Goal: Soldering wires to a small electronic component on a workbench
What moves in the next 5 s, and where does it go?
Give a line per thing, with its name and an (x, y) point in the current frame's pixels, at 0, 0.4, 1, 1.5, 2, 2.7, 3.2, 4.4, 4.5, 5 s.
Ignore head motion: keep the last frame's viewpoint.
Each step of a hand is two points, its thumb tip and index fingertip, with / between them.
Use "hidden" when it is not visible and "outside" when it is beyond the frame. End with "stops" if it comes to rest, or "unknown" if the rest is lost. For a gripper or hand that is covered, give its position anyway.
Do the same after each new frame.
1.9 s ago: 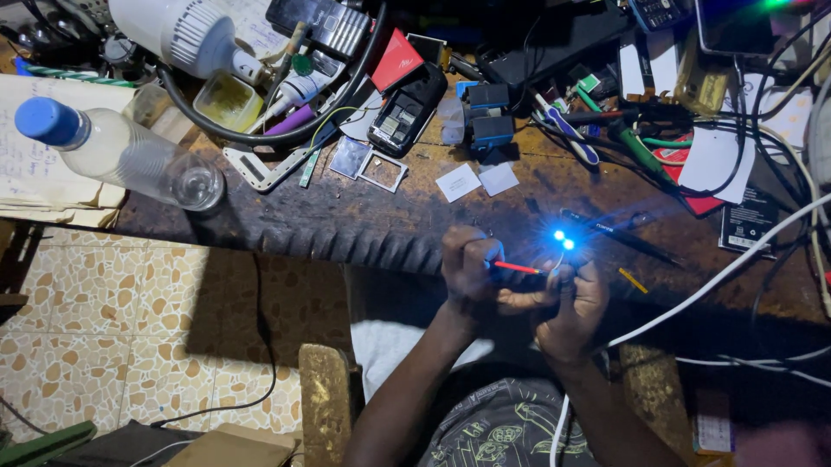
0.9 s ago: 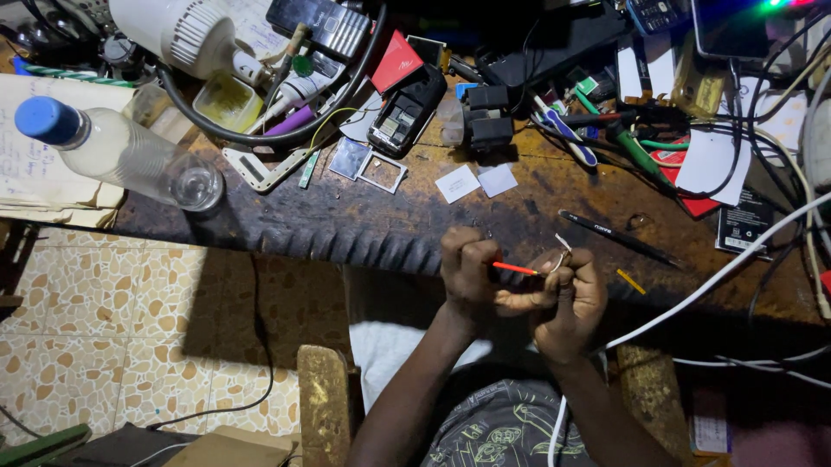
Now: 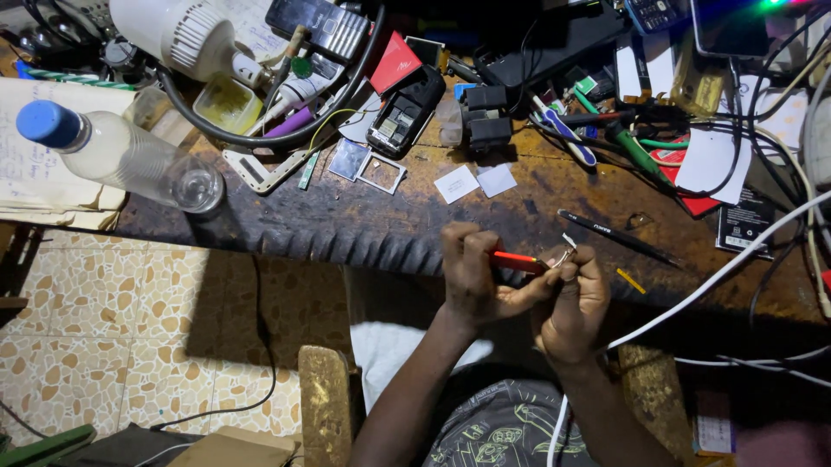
red phone battery: (515, 261) (519, 258) (510, 255) (508, 259) (498, 243) (485, 234) (488, 233) (480, 235) (481, 236) (504, 293)
small LED strip with wire leads: (569, 241) (569, 242) (571, 243) (569, 244) (562, 239) (535, 243) (534, 245) (550, 236) (557, 236) (573, 286)
left hand: (542, 303)/(496, 249) (559, 279)/(502, 245) (553, 263)/(492, 250) (553, 272)/(492, 254) (537, 253)/(486, 236) (507, 247)/(489, 223) (505, 238)/(498, 222) (514, 238)/(479, 230) (520, 248)/(476, 232) (531, 303)/(482, 289)
right hand: (574, 260)/(557, 272) (568, 257)/(557, 270) (562, 258)/(550, 272) (564, 257)/(553, 273) (558, 257)/(549, 266) (532, 248)/(530, 257) (532, 250)/(534, 256) (531, 249)/(534, 256) (536, 255)/(542, 263) (556, 295)/(545, 291)

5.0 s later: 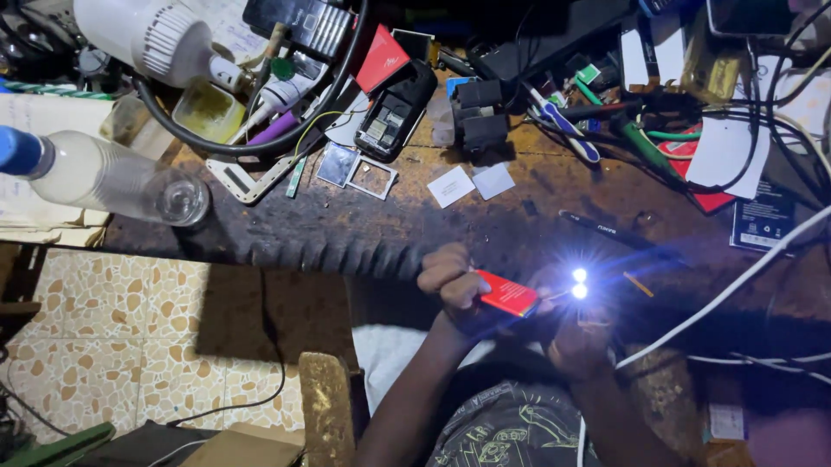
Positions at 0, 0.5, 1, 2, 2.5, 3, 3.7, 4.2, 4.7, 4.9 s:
red phone battery: (505, 294) (531, 303) (605, 294) (606, 296) (611, 302) (600, 296) (389, 178) (392, 199) stops
small LED strip with wire leads: (579, 283) (588, 265) (616, 243) (587, 236) (618, 244) (626, 241) (591, 250) (577, 256) (573, 269) (579, 268)
left hand: (534, 304)/(481, 292) (496, 301)/(518, 308) (586, 292)/(580, 293) (593, 318)/(579, 292) (608, 325)/(582, 300) (574, 302)/(548, 286) (408, 167)/(376, 160) (507, 229)/(514, 220) (574, 272)/(566, 279) (576, 276)/(571, 280)
right hand: (561, 293)/(550, 288) (567, 285)/(576, 290) (602, 247)/(589, 267) (545, 255)/(539, 249) (606, 279)/(595, 264) (625, 293)/(610, 273) (620, 282)/(604, 286) (607, 283)/(592, 288) (599, 281)/(549, 270) (612, 272)/(579, 241)

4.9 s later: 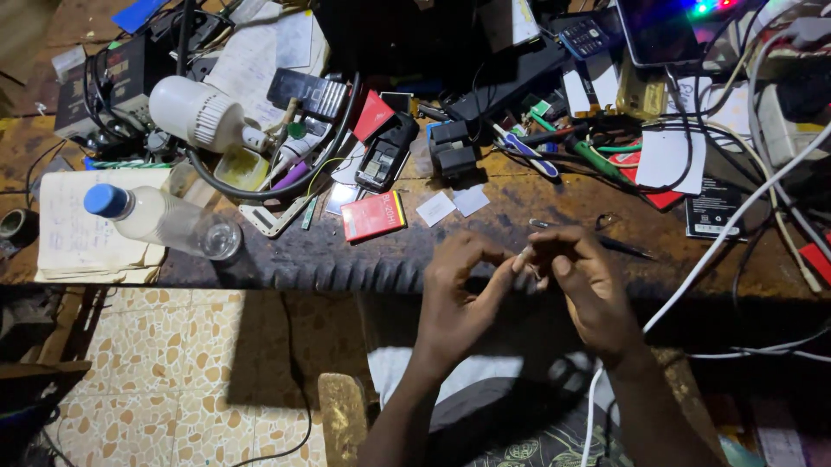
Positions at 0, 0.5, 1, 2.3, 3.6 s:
left hand: (518, 258)/(514, 262) (496, 249)/(492, 237) (505, 255)/(505, 262) (509, 253)/(512, 263) (523, 275)/(527, 277)
right hand: (558, 258)/(534, 239) (544, 252)/(538, 248) (551, 250)/(535, 246) (523, 277)/(523, 278) (534, 266)/(530, 266)

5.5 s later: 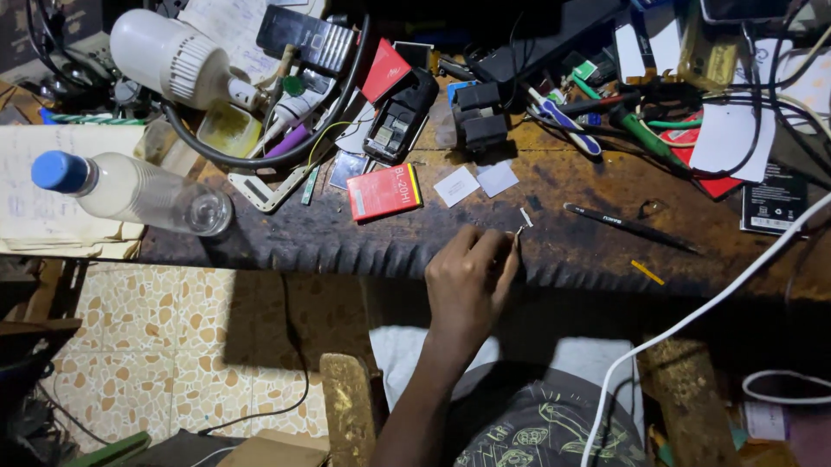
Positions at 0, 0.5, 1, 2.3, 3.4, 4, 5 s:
soldering iron with translucent handle: hidden (672, 278) (640, 290) (635, 304) (635, 297) (635, 304) (629, 308)
left hand: (513, 245)/(507, 247) (515, 245)/(507, 247) (510, 242)/(505, 244) (506, 238)/(502, 234) (500, 233)/(496, 234) (504, 239)/(499, 226) (507, 233)/(503, 227)

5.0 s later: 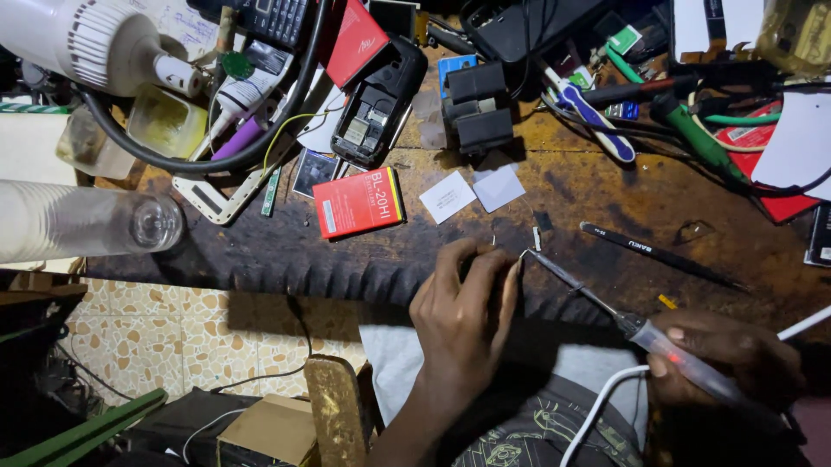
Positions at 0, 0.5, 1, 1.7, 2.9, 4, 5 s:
soldering iron with translucent handle: (656, 339) (657, 340) (657, 341) (660, 342) outside (431, 458) (384, 412)
pale grey paper square: (497, 188) (497, 188) (497, 188) (497, 188) (497, 188) (497, 188) (488, 260)
left hand: (513, 265)/(509, 257) (512, 262)/(505, 257) (513, 261)/(503, 257) (503, 263)/(497, 261) (451, 269)/(452, 269) outside outside/(444, 454)
right hand: (654, 358)/(678, 323) (659, 353)/(683, 327) (656, 348)/(676, 333) (657, 357)/(672, 368) outside (727, 466)/(686, 419) (508, 169)/(504, 172)

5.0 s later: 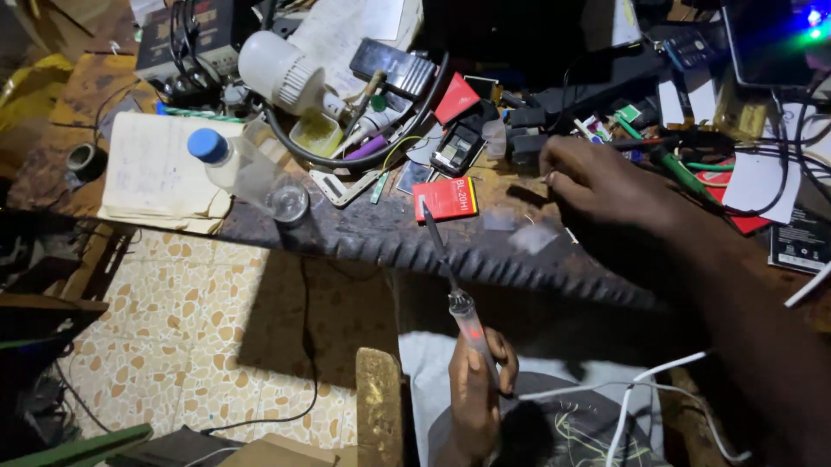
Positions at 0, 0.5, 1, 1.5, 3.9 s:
soldering iron with translucent handle: (465, 314) (463, 283) (445, 313) (451, 323) outside
white paper square: (500, 219) (500, 219) (508, 215) (544, 195) hidden
pale grey paper square: (532, 237) (495, 255) (495, 255) (495, 255) hidden
left hand: (474, 356)/(503, 356) (471, 308)/(501, 313) (464, 348)/(487, 342) (467, 362)/(493, 355) outside
right hand: (550, 174)/(547, 177) (515, 195)/(519, 193) (509, 229)/(515, 205) (526, 211)/(537, 202) outside

